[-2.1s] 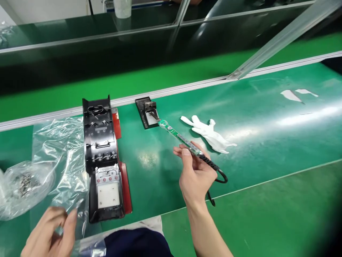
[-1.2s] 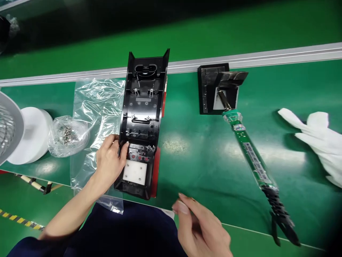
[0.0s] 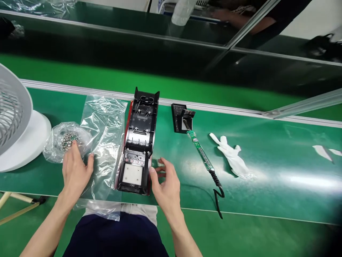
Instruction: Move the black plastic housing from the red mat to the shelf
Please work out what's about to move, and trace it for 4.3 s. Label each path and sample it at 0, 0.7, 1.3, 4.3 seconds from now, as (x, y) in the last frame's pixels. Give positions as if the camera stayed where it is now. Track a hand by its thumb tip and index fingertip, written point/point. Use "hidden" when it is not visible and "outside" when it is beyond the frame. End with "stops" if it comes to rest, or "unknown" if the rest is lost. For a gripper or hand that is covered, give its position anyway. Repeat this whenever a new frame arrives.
black plastic housing: (139, 141) (140, 140) (134, 128) (162, 63)
flat clear plastic bag: (103, 151) (99, 152) (157, 147) (169, 79)
left hand: (92, 151)/(74, 138) (94, 142)/(89, 131) (120, 98)/(128, 101) unknown
right hand: (155, 165)/(160, 158) (147, 131)/(144, 133) (143, 111)/(143, 115) unknown

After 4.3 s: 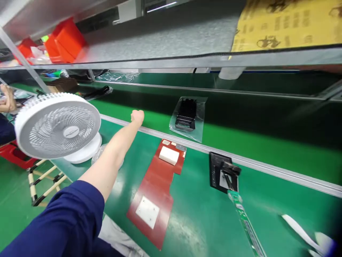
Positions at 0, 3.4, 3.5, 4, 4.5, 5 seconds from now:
plastic bag of screws: (99, 154) (114, 151) (115, 152) (112, 154) (111, 154) (113, 155)

